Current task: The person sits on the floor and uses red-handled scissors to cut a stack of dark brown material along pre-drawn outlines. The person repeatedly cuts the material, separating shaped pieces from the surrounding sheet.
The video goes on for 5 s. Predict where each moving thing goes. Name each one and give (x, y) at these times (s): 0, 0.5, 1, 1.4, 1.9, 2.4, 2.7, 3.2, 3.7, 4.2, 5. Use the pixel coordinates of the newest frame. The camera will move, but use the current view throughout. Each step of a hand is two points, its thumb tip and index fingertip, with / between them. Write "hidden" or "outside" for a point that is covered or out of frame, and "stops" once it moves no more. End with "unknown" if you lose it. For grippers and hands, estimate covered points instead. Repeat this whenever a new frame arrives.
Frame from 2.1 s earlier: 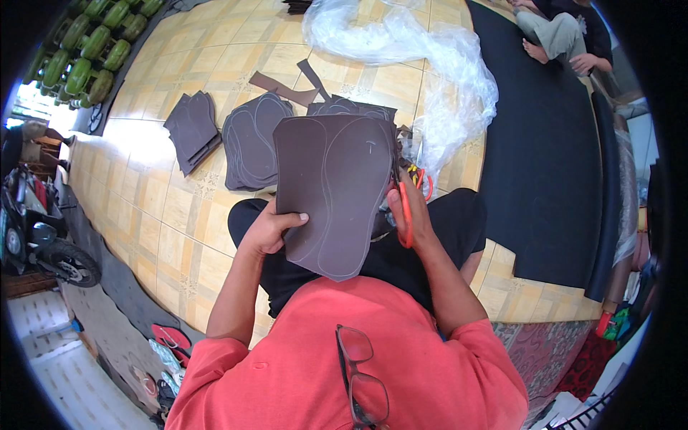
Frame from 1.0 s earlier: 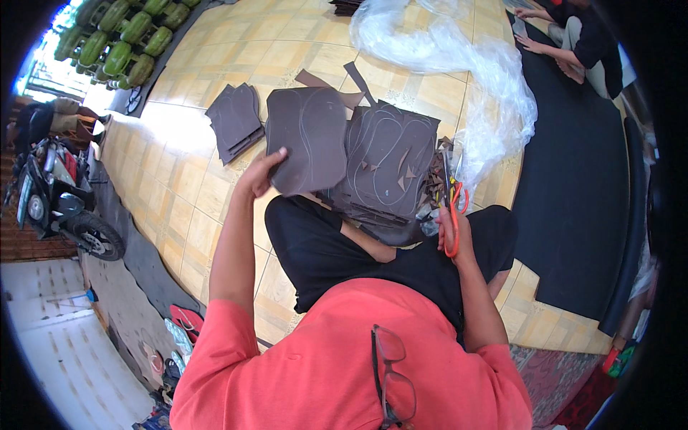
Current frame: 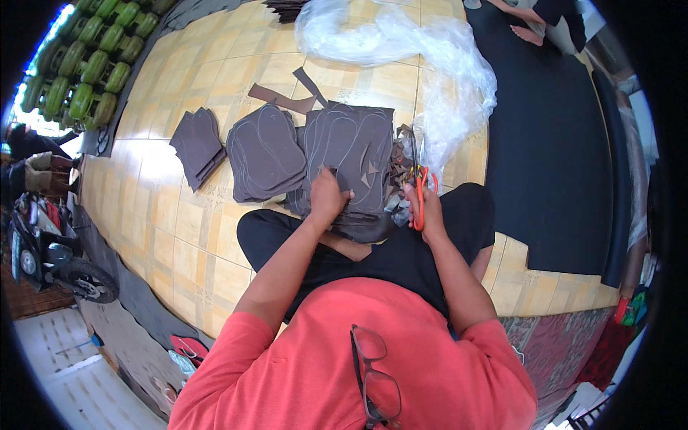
red-handled scissors: (417, 183) (418, 179) (371, 200) (371, 205) (373, 202) (371, 206) (371, 208) (379, 208) (392, 238) (388, 221) (378, 190)
narrow brown piece with one sole outline: (328, 145) (317, 99) (280, 146) (269, 145) (280, 152) (290, 148) (301, 157) (315, 173) (321, 190) (339, 203) (319, 212)
left hand: (350, 190)/(332, 175) (328, 150)/(323, 142) (318, 165)/(310, 149) (314, 167)/(309, 148) (324, 185)/(322, 167) (298, 173)/(294, 149) (308, 181)/(301, 152) (324, 193)/(320, 165) (308, 148)/(315, 140) (315, 152)/(323, 146) (328, 168)/(331, 167)
right hand: (407, 186)/(407, 199) (408, 187)/(413, 203) (357, 209)/(366, 203) (358, 214)/(371, 220) (362, 212)/(371, 220) (359, 217)/(369, 216) (358, 221)/(372, 212) (366, 210)/(377, 214) (362, 216)/(355, 211) (363, 221)/(361, 210) (365, 201)/(380, 197)

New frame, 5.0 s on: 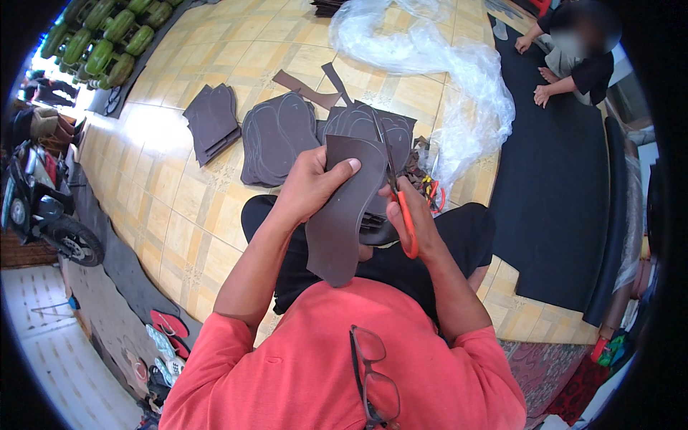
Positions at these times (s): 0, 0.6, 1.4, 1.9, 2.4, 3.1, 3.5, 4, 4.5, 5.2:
red-handled scissors: (398, 193) (391, 210) (395, 216) (382, 208) (400, 196) (387, 199) (376, 200) (376, 205) (381, 205) (385, 202)
narrow brown piece with one sole outline: (344, 204) (309, 206) (311, 198) (315, 212) (319, 121) (276, 106) (321, 154) (312, 145) (320, 139) (331, 180)
left hand: (355, 163)/(356, 163) (346, 168)/(344, 170) (335, 158)/(334, 159) (349, 186)/(348, 185) (272, 113)/(256, 106) (306, 146)/(296, 130) (345, 157)/(334, 138) (343, 161)/(323, 134) (349, 180)/(325, 137) (316, 144)/(321, 136)
right hand: (385, 202)/(397, 201) (385, 216)/(397, 230) (394, 226)/(385, 226) (380, 217)/(370, 220) (393, 199)/(386, 215) (376, 206)/(385, 219) (363, 207)/(372, 207) (371, 209)/(370, 220) (376, 212)/(373, 219) (371, 214)/(382, 212)

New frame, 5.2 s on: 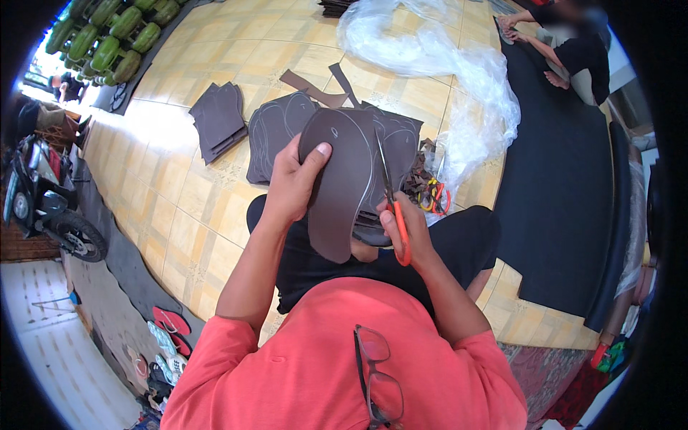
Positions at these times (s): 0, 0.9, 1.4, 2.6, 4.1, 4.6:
red-handled scissors: (392, 203) (397, 205) (423, 210) (424, 199) (426, 200) (419, 192)
narrow brown piece with one sole outline: (341, 181) (353, 213) (312, 179) (304, 124) stops
brown sheet with two sole outlines: (396, 145) (396, 145) (396, 145) (396, 145) (344, 116) (336, 120)
left hand: (327, 144)/(331, 136) (356, 181)/(357, 176) (315, 146)/(303, 142) (353, 188)/(335, 177) (341, 166)/(334, 148) (342, 174)/(338, 161)
right hand: (379, 215)/(389, 214) (387, 210)/(401, 220) (414, 211)/(411, 228) (415, 201)/(411, 219) (414, 201)/(412, 213) (408, 192)/(410, 197)

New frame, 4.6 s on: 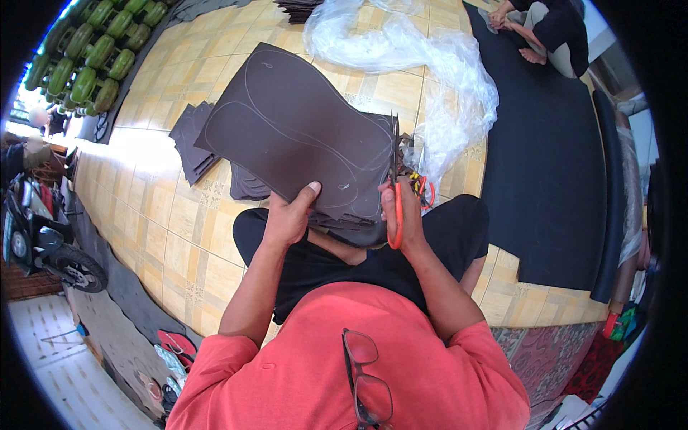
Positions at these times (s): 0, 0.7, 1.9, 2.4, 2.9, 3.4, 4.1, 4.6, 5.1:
red-handled scissors: (396, 189) (400, 191) (424, 185) (399, 188) (393, 198) (396, 203) (399, 199) (400, 206) (417, 202)
brown sheet with two sole outlines: (296, 131) (318, 170) (318, 201) (286, 145) (290, 150) (290, 149) (321, 195) (322, 213) (265, 156)
left hand: (315, 182)/(310, 170) (287, 202)/(284, 168) (274, 196)/(289, 188) (306, 185)/(301, 165) (305, 190)/(300, 171) (276, 174)/(275, 159) (287, 210)/(294, 191) (293, 222)/(303, 203) (251, 167)/(253, 155)
right hand: (383, 191)/(387, 196) (391, 194)/(387, 197) (399, 196)/(391, 184) (382, 196)/(384, 200) (377, 202)/(385, 206) (387, 208)/(385, 219) (385, 204)/(399, 209) (389, 210)/(399, 215) (411, 206)/(407, 223)

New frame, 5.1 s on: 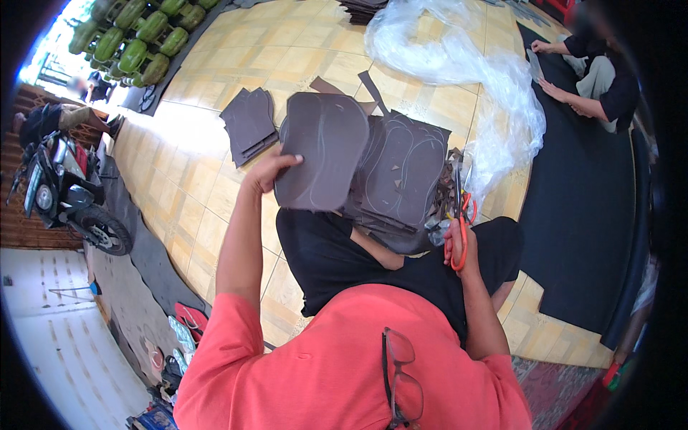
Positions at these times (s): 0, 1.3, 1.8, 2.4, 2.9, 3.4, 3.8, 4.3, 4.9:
red-handled scissors: (460, 217) (452, 213) (441, 194) (441, 197) (435, 216) (452, 199) (452, 210) (474, 198) (443, 199)
brown sheet with two sole outlines: (320, 150) (312, 136) stops
brown sheet with two sole outlines: (403, 170) (352, 121) (347, 140) (356, 144) (330, 122) (379, 186) (369, 193) (367, 206) (341, 135)
left hand: (304, 158)/(306, 147) (359, 166)/(354, 153) (356, 177)/(348, 165) (357, 184)/(353, 173) (324, 162)/(311, 134) (338, 207)/(343, 167) (322, 205)/(332, 168) (320, 181)/(341, 180) (348, 175)/(337, 154)
right hand: (455, 219)/(448, 236) (442, 214)/(439, 224) (432, 196)/(430, 198) (433, 198)/(425, 207) (430, 220)/(428, 234) (439, 202)/(446, 202) (444, 214)/(445, 225) (447, 206)/(441, 192) (431, 201)/(433, 205)

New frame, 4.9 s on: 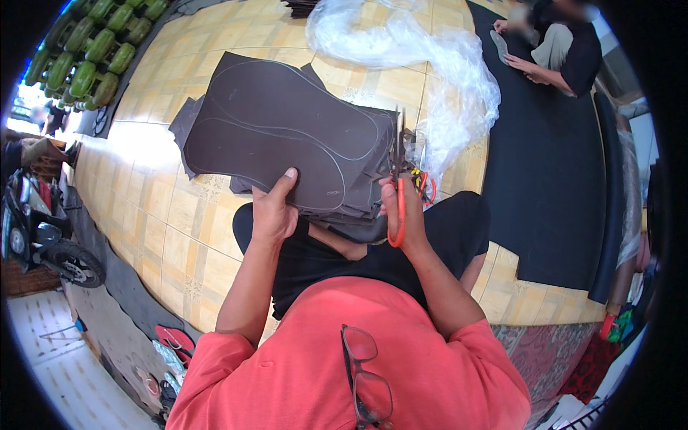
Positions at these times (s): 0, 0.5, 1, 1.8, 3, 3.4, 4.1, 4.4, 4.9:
red-handled scissors: (397, 183) (394, 188) (399, 198) (405, 200) (408, 198) (416, 191) (415, 193) (395, 185) (385, 185)
brown sheet with two sole outlines: (283, 131) (222, 152) (261, 152) (311, 198) (264, 143) (270, 137) stops
brown sheet with two sole outlines: (364, 164) (364, 164) (364, 164) (364, 164) (364, 164) (364, 164) (315, 109) (291, 139) (276, 127)
left hand: (294, 171)/(281, 151) (289, 171)/(280, 151) (277, 167)/(275, 148) (281, 203)/(290, 179) (244, 148)/(230, 136) (336, 188)/(314, 162) (295, 149)/(286, 138) (298, 176)/(283, 153) (293, 177)/(272, 156)
right hand: (384, 185)/(388, 190) (380, 194)/(390, 201) (386, 205)/(391, 217) (392, 206)/(409, 213) (401, 199)/(401, 217) (406, 192)/(404, 210) (403, 195)/(404, 209) (387, 187)/(387, 196) (374, 188)/(379, 193)

